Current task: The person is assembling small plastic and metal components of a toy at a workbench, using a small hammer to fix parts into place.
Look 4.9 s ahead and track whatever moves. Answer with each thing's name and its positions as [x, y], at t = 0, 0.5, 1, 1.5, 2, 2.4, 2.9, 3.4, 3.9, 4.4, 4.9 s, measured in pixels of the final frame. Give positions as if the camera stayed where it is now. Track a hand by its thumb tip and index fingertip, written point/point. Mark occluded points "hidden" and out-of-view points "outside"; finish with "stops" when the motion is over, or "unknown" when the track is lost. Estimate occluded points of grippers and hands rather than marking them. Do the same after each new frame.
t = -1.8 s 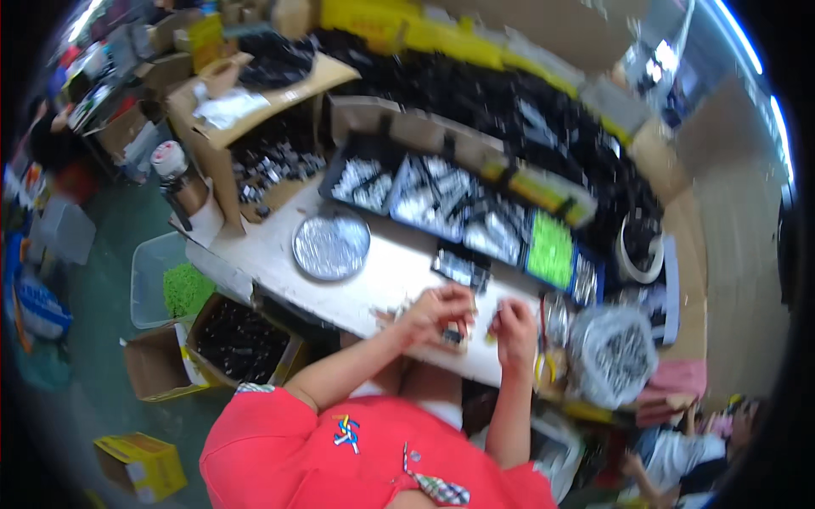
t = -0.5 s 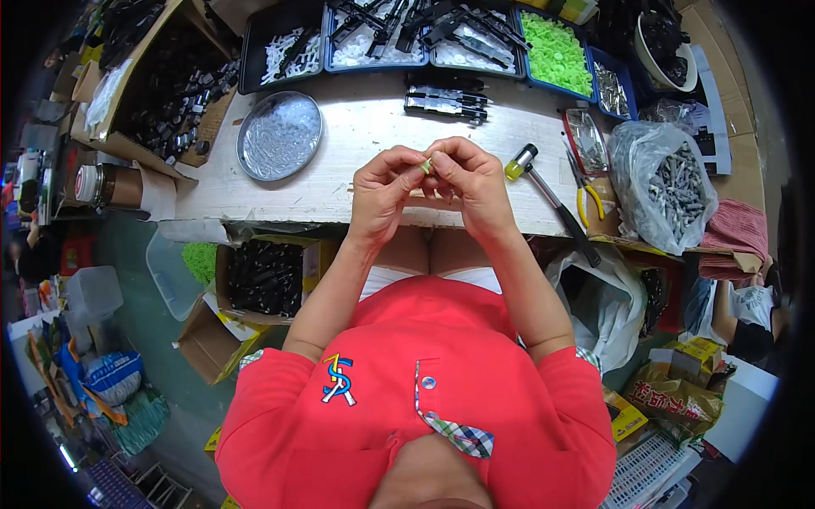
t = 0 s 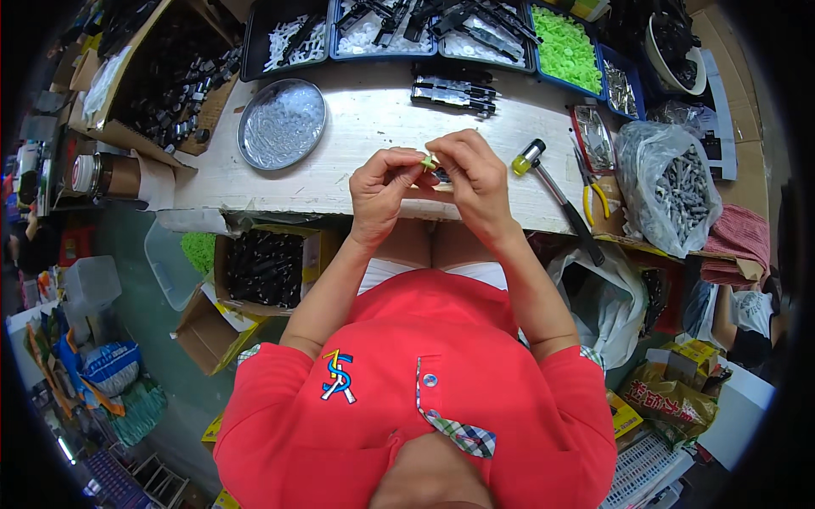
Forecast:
small white plastic piece: hidden hidden hidden hidden hidden hidden hidden hidden [296, 18] [273, 116] [268, 110]
gray plastic cylinder: hidden hidden hidden hidden hidden hidden hidden hidden hidden [657, 153] [580, 140]
left hand: [416, 168]/[420, 160] [414, 164]/[415, 156] [427, 180]/[426, 175] [433, 179]/[431, 168] [439, 183]/[441, 174] [317, 47]/[316, 43] [314, 49]/[308, 43] [291, 34]/[290, 30] [296, 28]/[293, 25] [271, 117]/[272, 109] [269, 120]/[269, 114]
right hand: [440, 158]/[435, 152] [453, 168]/[455, 164] [443, 177]/[445, 171] [492, 155]/[494, 150] [685, 200]/[693, 195] [681, 194]/[686, 189] [688, 186]/[690, 185] [691, 185]/[690, 188] [694, 183]/[698, 179] [658, 152]/[662, 142] [579, 148]/[582, 135]

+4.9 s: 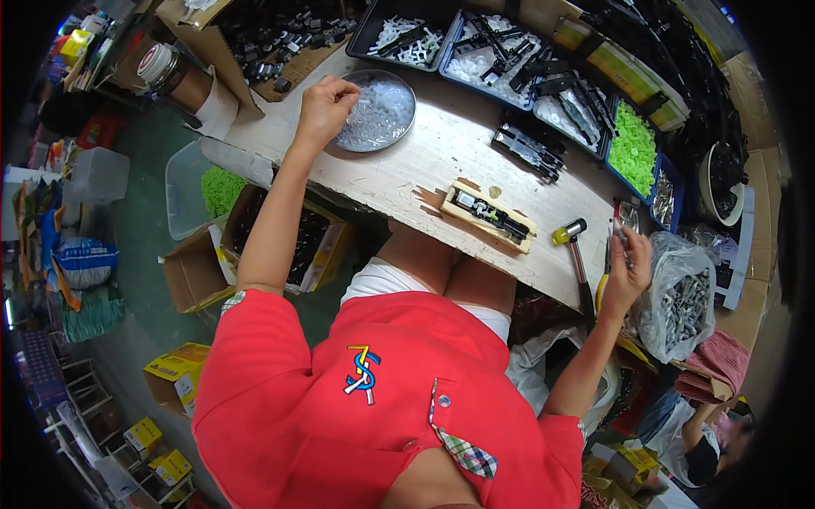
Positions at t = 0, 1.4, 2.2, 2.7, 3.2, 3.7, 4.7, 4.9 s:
small white plastic piece: [360, 90] [488, 186] [498, 198] hidden hidden hidden hidden hidden
gray plastic cylinder: [620, 234] [533, 205] [520, 210] [528, 232] [516, 225] [515, 222] [513, 232] [513, 232]
left hand: [358, 99]/[360, 95] [474, 184]/[477, 177] [487, 199]/[496, 196] [484, 215]/[493, 196] [485, 220]/[495, 203] [486, 218]/[485, 215] [483, 230]/[485, 226] [485, 226]/[486, 221]
right hand: [616, 241]/[623, 231] [523, 213]/[534, 189] [523, 216]/[523, 203] [540, 237]/[540, 235] [524, 229]/[526, 229] [522, 228]/[529, 229] [566, 129]/[563, 118] [569, 92]/[558, 77]

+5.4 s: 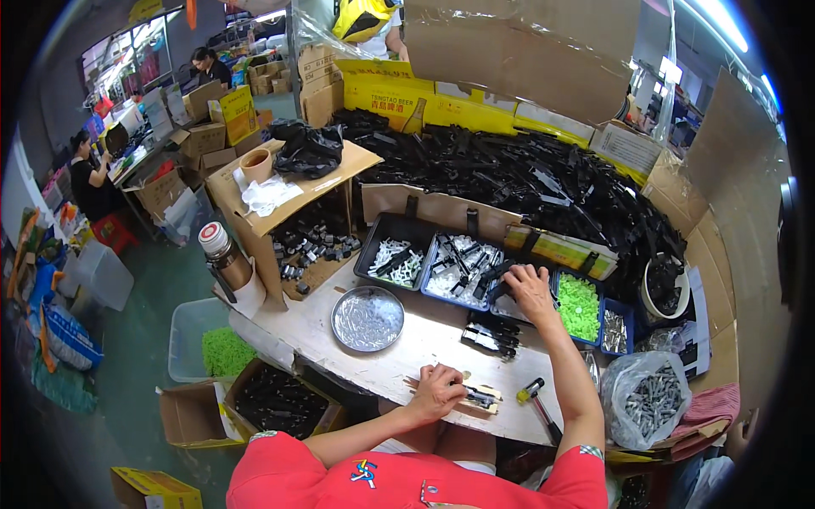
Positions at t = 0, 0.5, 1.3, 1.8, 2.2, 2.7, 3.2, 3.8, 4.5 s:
black plastic toy casing half: [502, 286] [519, 357] [497, 392] [489, 382] [494, 383] [492, 382] [499, 387] [475, 385] [452, 382]
left hand: [462, 397]/[464, 394] [463, 393]/[466, 390] [470, 392]/[471, 390] [471, 392]/[473, 388] [467, 393]/[469, 391] [466, 393]/[468, 389] [463, 400]/[466, 393] [434, 389]/[438, 366] [439, 385]/[451, 367]
right hand: [517, 289]/[507, 275] [524, 373]/[528, 351] [509, 396]/[506, 380] [500, 388]/[496, 376] [500, 390]/[496, 379] [497, 389]/[494, 379] [503, 398]/[504, 386] [476, 395]/[476, 377] [458, 392]/[455, 376]

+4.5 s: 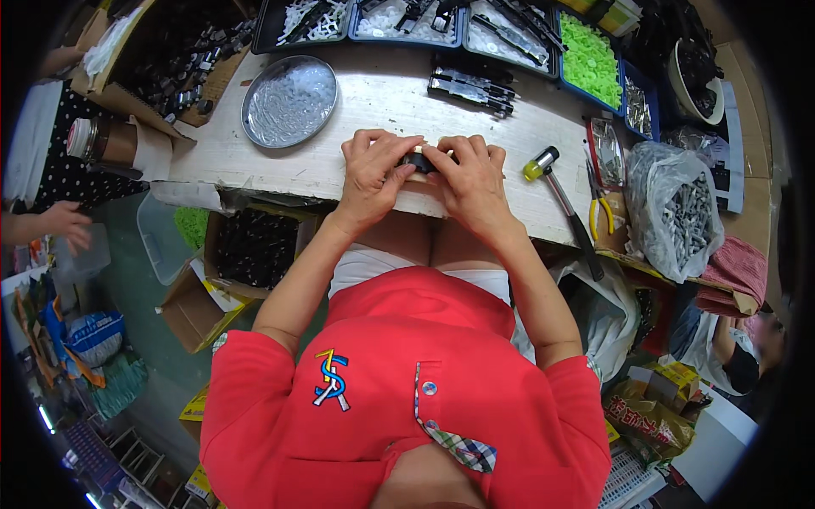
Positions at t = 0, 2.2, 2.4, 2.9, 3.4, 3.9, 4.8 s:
small hammer with yellow head and black grip: [569, 213] [545, 213] stops
black plastic toy casing half: [425, 163] [462, 171] stops
left hand: [409, 169]/[420, 139] [441, 177]/[443, 167] [439, 180]/[444, 170] [447, 178]/[432, 174] [444, 177]/[440, 171] stops
right hand: [439, 175]/[430, 152] [500, 188]/[512, 190] stops

